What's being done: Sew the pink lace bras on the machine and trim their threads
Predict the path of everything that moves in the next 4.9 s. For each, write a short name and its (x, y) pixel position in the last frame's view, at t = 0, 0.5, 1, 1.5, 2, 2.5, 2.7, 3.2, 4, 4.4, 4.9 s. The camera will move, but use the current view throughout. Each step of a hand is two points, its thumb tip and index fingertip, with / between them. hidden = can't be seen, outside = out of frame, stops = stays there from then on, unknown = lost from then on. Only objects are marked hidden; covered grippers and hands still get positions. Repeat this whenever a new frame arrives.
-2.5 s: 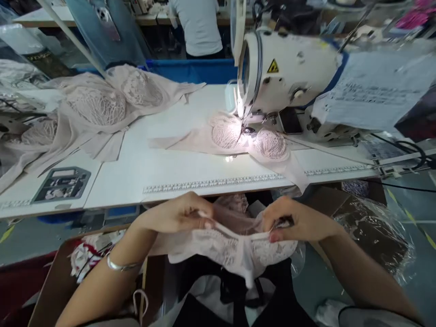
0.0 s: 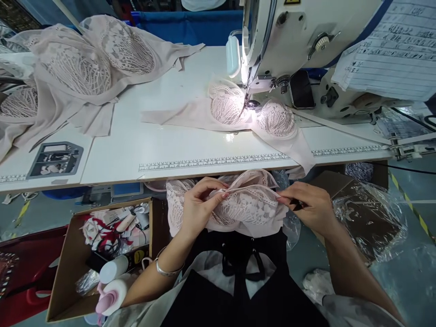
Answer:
pink lace bra: (249, 205) (250, 205) (252, 206) (251, 203) (271, 213) (262, 209) (265, 208) (270, 207) (271, 210) (270, 210) (266, 208)
black thread snips: (297, 204) (291, 189) (316, 193) (310, 189) (345, 187) (321, 194) (318, 198) (327, 187) hidden hidden (327, 197)
left hand: (228, 192)/(226, 191) (234, 202)/(231, 202) (227, 191)/(225, 192) (225, 186)/(224, 186) (255, 212)/(253, 199) (274, 196)/(267, 207) (275, 195)/(269, 206) (280, 196)/(269, 206) (299, 186)/(288, 195) (300, 189)/(289, 198) (289, 179)/(284, 185)
right hand: (279, 197)/(274, 200) (275, 182)/(269, 186) (291, 192)/(297, 198) (285, 181)/(286, 182) (303, 196)/(311, 203) (288, 201)/(293, 193) (290, 201)/(290, 198) (297, 190)/(313, 195) (318, 174)/(308, 191) (291, 184)/(289, 183) (307, 194)/(295, 195)

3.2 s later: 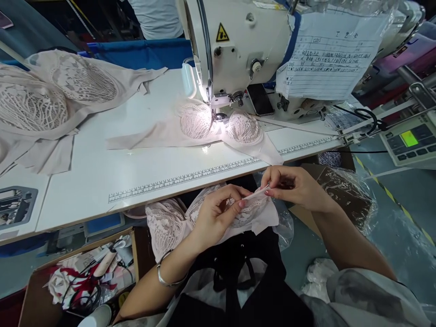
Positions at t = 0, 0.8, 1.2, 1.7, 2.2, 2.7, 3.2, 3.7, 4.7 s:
pink lace bra: (247, 211) (247, 214) (247, 214) (243, 213) (294, 225) (179, 231) (196, 221) (183, 208) (183, 208)
black thread snips: (286, 183) hidden hidden (290, 192) (382, 249) (251, 195) (253, 189) (242, 117) (233, 131)
left hand: (249, 200)/(242, 211) (263, 187)/(258, 197) (264, 190)/(259, 199) (255, 182)/(254, 188) (261, 202)/(277, 181) (149, 228)/(151, 240) (206, 191)/(209, 188) (209, 135)/(210, 141) (199, 127)/(212, 128)
right hand: (263, 191)/(278, 192) (274, 174)/(274, 189) (256, 187)/(258, 186) (271, 193)/(266, 195) (363, 283)/(340, 246) (239, 200)/(254, 206) (241, 176)/(243, 178) (234, 119)/(236, 119) (236, 128)/(220, 127)

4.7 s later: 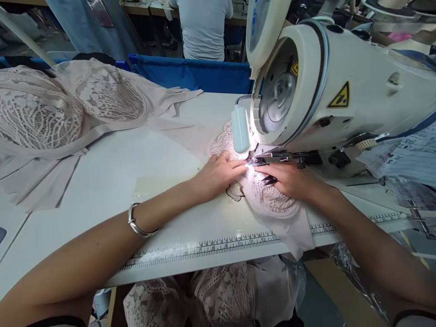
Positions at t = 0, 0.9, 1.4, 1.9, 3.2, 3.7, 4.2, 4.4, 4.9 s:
pink lace bra: (247, 177) (252, 179) (250, 178) (243, 188) (229, 183) (228, 181) (225, 176) (223, 172) (221, 167)
black thread snips: (270, 180) (274, 172) (270, 180) (267, 181) hidden hidden hidden hidden hidden
left hand: (231, 171)/(244, 172) (257, 196)/(252, 176) (249, 189)/(251, 175) (240, 175)/(248, 176) (241, 177)/(245, 184) (242, 176)/(250, 181) (243, 177)/(243, 181) (245, 181)/(245, 176) (245, 179)/(246, 179)
right hand: (274, 178)/(253, 170) (268, 171)/(264, 169) (275, 176)/(253, 169) (273, 180)/(252, 171) (272, 176)/(251, 178) (272, 174)/(253, 178) (264, 177)/(252, 181) (261, 179)/(253, 181) (268, 176)/(254, 183)

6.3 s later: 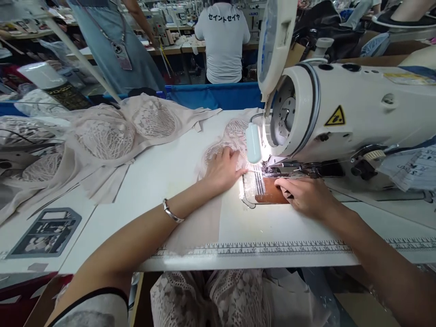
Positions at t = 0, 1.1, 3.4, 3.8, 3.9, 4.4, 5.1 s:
pink lace bra: (131, 132) (110, 153) (250, 251) (251, 241) (251, 238) (251, 267) (247, 263)
black thread snips: (286, 193) (332, 231) (261, 243) (259, 227) (261, 233) (272, 263) (249, 263)
left hand: (243, 167)/(238, 155) (7, 169)/(54, 173) unknown
right hand: (289, 188)/(280, 189) (301, 210)/(284, 213) (251, 254)/(262, 264) (266, 234)/(253, 225) (265, 233)/(254, 226) (257, 266)/(276, 287) (246, 263)/(258, 277)

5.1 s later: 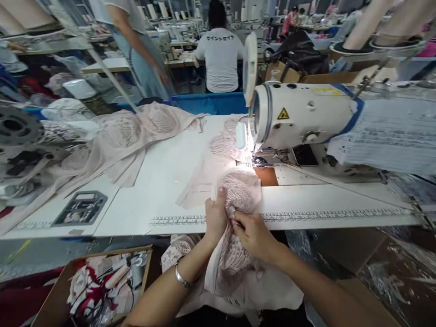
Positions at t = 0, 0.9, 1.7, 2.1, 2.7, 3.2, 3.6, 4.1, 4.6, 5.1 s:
pink lace bra: (235, 223) (268, 208) (270, 197) (269, 199) (270, 204) (270, 204) (269, 203) (269, 202) (259, 194) (256, 195)
black thread snips: (237, 223) (274, 194) (270, 169) (267, 173) (260, 179) (258, 181) (258, 181) (261, 178) (258, 173) (270, 191)
left hand: (224, 184)/(219, 206) (255, 204)/(262, 200) (260, 199)/(271, 189) (252, 180)/(254, 173) (258, 192)/(254, 176) (257, 190)/(254, 171) (257, 189)/(253, 170) (250, 185)/(256, 181) (242, 174)/(245, 179) (252, 185)/(255, 184)
right hand: (235, 223)/(243, 231) (265, 197)/(277, 205) (263, 167)/(263, 169) (260, 173)/(265, 177) (260, 172)/(257, 173) (262, 175)/(254, 168) (262, 176)/(254, 169) (266, 176)/(254, 170) (261, 170)/(255, 172) (265, 184)/(269, 189)

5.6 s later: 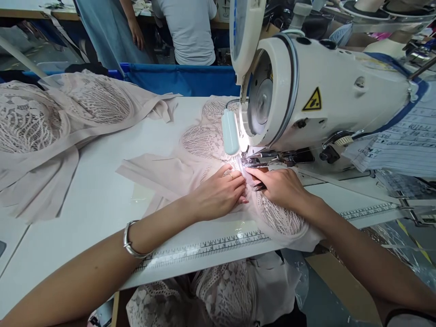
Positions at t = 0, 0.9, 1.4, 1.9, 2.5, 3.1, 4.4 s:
pink lace bra: (251, 198) (252, 193) (254, 195) (254, 192) (251, 183) (252, 180) (248, 191)
black thread snips: (259, 186) (263, 185) (271, 185) (274, 196) (266, 182) (286, 188) (225, 188)
left hand: (249, 195)/(243, 192) (250, 199)/(248, 181) (252, 195)/(245, 181) (248, 192)/(245, 185) (242, 181)/(242, 174) (201, 128)/(187, 120) unknown
right hand: (267, 185)/(247, 171) (268, 177)/(247, 174) (263, 185)/(263, 177) (279, 185)/(255, 183) (273, 178)/(250, 173) (282, 180)/(273, 178) (201, 181)/(204, 206)

